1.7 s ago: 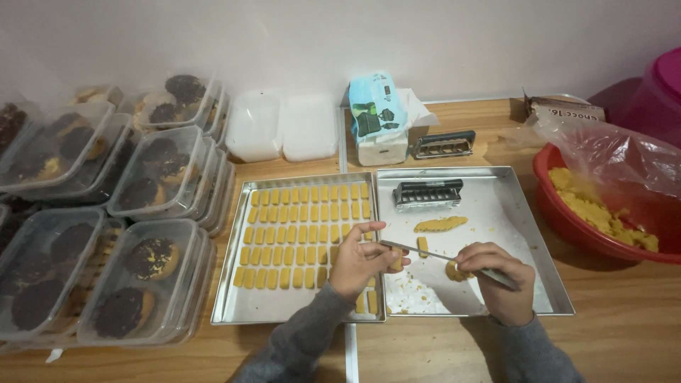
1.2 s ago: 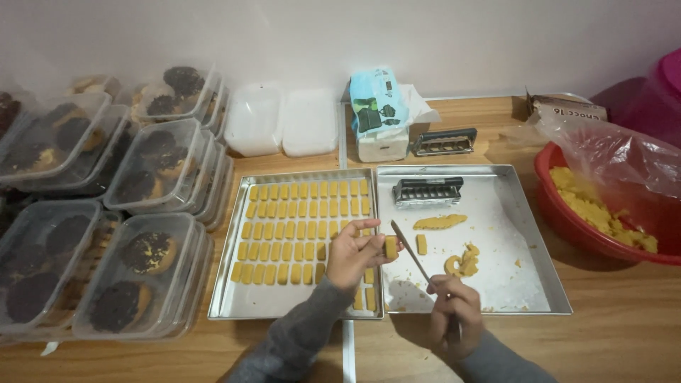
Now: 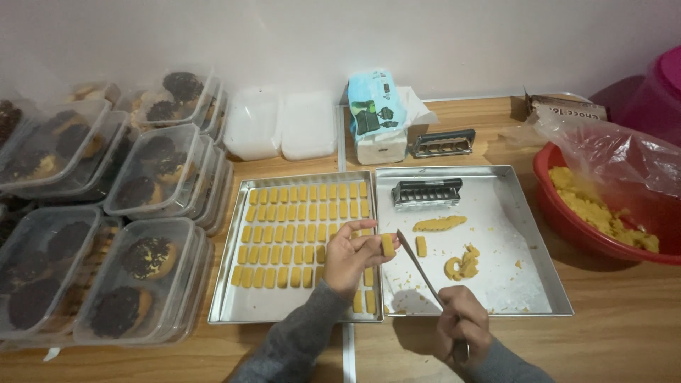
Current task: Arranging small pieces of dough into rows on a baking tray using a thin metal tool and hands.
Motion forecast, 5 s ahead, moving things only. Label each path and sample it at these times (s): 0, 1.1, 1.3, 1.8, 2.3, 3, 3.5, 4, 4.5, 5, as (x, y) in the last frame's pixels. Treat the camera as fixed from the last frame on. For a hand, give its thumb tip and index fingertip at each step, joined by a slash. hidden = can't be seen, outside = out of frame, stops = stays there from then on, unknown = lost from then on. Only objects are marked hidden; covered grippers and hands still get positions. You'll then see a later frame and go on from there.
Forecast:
small rectangular dough piece: (387, 246) (389, 242) (389, 240) (390, 239) (388, 239) (386, 239) (375, 234) (338, 270) (306, 301) (305, 299)
left hand: (381, 238)/(375, 225) (383, 244)/(377, 225) (389, 249)/(378, 224) (391, 250)/(379, 226) (389, 249)/(379, 226) (387, 247)/(379, 227) (367, 230)/(365, 218) (302, 277)/(302, 265) (302, 295)/(302, 292) (296, 310)/(307, 289)
right hand: (439, 314)/(456, 338) (456, 305)/(470, 332) (458, 301)/(473, 330) (459, 300)/(473, 328) (453, 305)/(466, 331) (443, 340)/(453, 352) (458, 321)/(468, 340) (465, 322)/(470, 334) (459, 295)/(470, 326) (461, 289)/(471, 324)

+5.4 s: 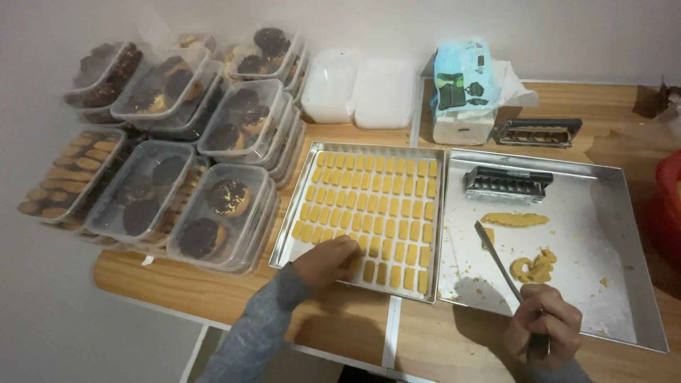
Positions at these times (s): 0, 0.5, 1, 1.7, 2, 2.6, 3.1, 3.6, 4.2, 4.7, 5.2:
thin metal knife: (510, 282) (510, 280) (512, 281) (513, 279) (527, 279) (569, 257) (514, 304) (506, 301) (502, 296) (499, 290) (501, 284)
left hand: (350, 277)/(357, 261) (353, 278)/(356, 262) (351, 276)/(355, 264) (350, 275)/(355, 268) (343, 259)/(346, 260) (355, 284)/(357, 270) (473, 314)/(466, 292) (479, 310)/(467, 286) (472, 292)/(465, 285) (473, 290)/(465, 287) (478, 293)/(467, 288)
right hand: (528, 309)/(535, 328) (532, 300)/(538, 331) (533, 292)/(537, 329) (530, 296)/(541, 330) (549, 292)/(553, 329) (584, 279)/(579, 268) (495, 354)/(510, 319) (499, 334)/(502, 316) (495, 324)/(498, 303) (482, 318)/(497, 299) (484, 309)/(497, 290)

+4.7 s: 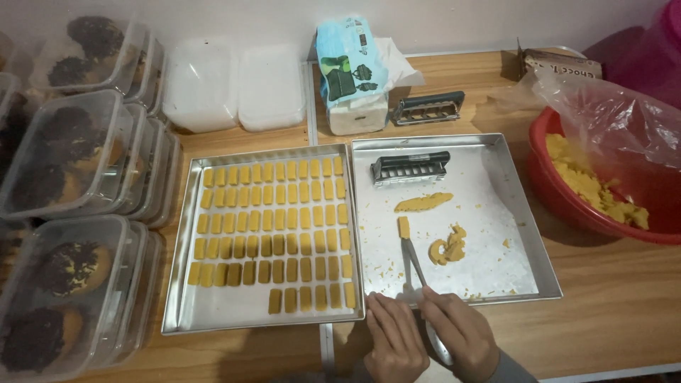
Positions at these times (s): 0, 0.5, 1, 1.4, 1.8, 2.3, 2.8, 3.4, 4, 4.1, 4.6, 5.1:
thin metal knife: (426, 289) (426, 285) (423, 279) (420, 274) (425, 282) (420, 278) (420, 264) (412, 283) (439, 268) (430, 267) (397, 276) (415, 277)
small rectangular dough piece: (403, 227) (403, 227) (401, 218) (400, 215) (401, 215) (400, 215) (403, 212) (380, 220) (357, 222) stops
left hand: (401, 299)/(392, 297) (406, 302)/(395, 299) (403, 302)/(395, 298) (404, 303)/(395, 298) (404, 308)/(399, 299) (403, 310)/(398, 301) (403, 320)/(396, 299) (365, 236)/(362, 219) (363, 236)/(354, 220) (364, 237)/(354, 215) (368, 239)/(352, 215) (366, 240)/(355, 224)
right hand: (415, 323)/(425, 301) (415, 316)/(424, 293) (414, 303)/(419, 284) (412, 301)/(416, 281) (409, 318)/(425, 288) (410, 303)/(415, 287) (408, 302)/(416, 273) (416, 332)/(412, 309) (455, 295)/(446, 289) (444, 293)/(438, 285) (399, 341)/(406, 299) (429, 306)/(421, 294)

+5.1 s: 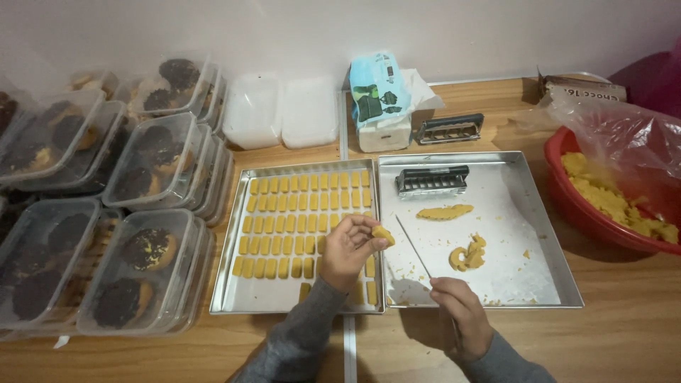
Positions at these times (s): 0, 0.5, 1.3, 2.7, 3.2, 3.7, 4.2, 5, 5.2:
thin metal knife: (430, 277) (462, 250) (454, 259) (420, 275) (422, 275) (429, 270) (471, 265) stops
small rectangular dough piece: (383, 235) (399, 251) (396, 250) (386, 239) (384, 238) (376, 232) (385, 233) (391, 244) (391, 244)
left hand: (386, 241)/(377, 227) (399, 260)/(388, 221) (396, 258)/(380, 218) (383, 241)/(379, 230) (382, 239)/(379, 222) (376, 237)/(372, 222) (383, 241)/(383, 222) (391, 247)/(390, 233) (391, 248)/(390, 233)
right hand: (443, 304)/(434, 291) (484, 257)/(486, 255) (471, 270)/(474, 269) (437, 296)/(430, 293) (441, 297)/(432, 292) (444, 297)/(439, 287) (501, 273)/(508, 272) stops

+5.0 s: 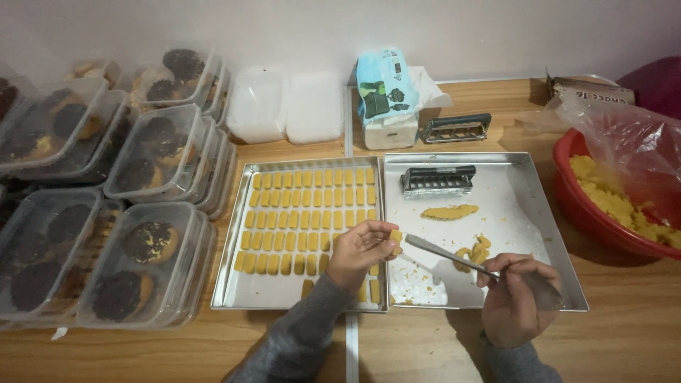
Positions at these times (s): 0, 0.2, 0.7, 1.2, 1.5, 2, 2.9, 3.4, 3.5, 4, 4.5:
thin metal knife: (475, 267) (475, 268) (476, 266) (452, 278) (453, 274) (434, 282) (433, 287) (424, 293) (428, 290) (458, 265) (414, 287)
small rectangular dough piece: (396, 242) (396, 241) (396, 243) (396, 244) (396, 243) (397, 244) (394, 237) (394, 238) (393, 238) (392, 238) (382, 235)
left hand: (395, 245)/(394, 230) (395, 246)/(394, 230) (396, 246)/(394, 231) (402, 250)/(388, 227) (398, 247)/(393, 233) (393, 242)/(386, 230) (393, 243)/(388, 228) (396, 244)/(390, 229) (396, 244)/(389, 229) (389, 236)/(384, 228) (382, 234)/(377, 227)
right hand: (510, 273)/(512, 272) (506, 274)/(510, 273) (509, 274)/(508, 275) (484, 291)/(481, 295) (481, 291)/(480, 298) (456, 314)/(449, 308) (441, 326)/(446, 311) (429, 323)/(431, 320) (434, 317)/(437, 317) (472, 300)/(470, 286) (414, 318)/(410, 309)

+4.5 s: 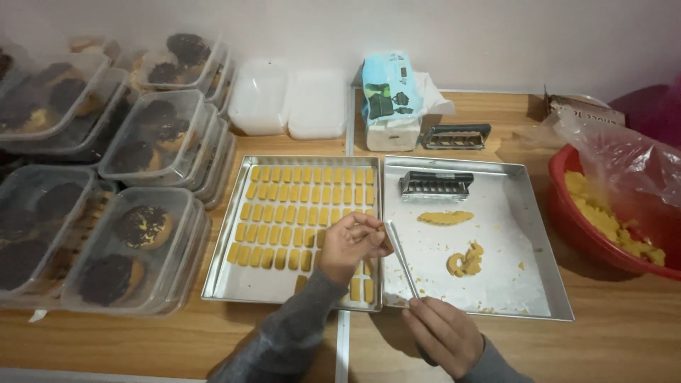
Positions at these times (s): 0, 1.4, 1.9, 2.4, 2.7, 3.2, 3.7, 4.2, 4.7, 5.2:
thin metal knife: (413, 289) (424, 287) (425, 283) (436, 280) (424, 287) (416, 290) (431, 281) (421, 282) (422, 285) (414, 293)
right hand: (411, 319)/(408, 311) (402, 340)/(432, 309) (419, 334)/(430, 305) (412, 332)/(440, 303) (428, 320)/(424, 306) (419, 324)/(415, 314) (418, 331)/(440, 305) (401, 339)/(432, 308) (410, 332)/(433, 311) (420, 326)/(420, 320)

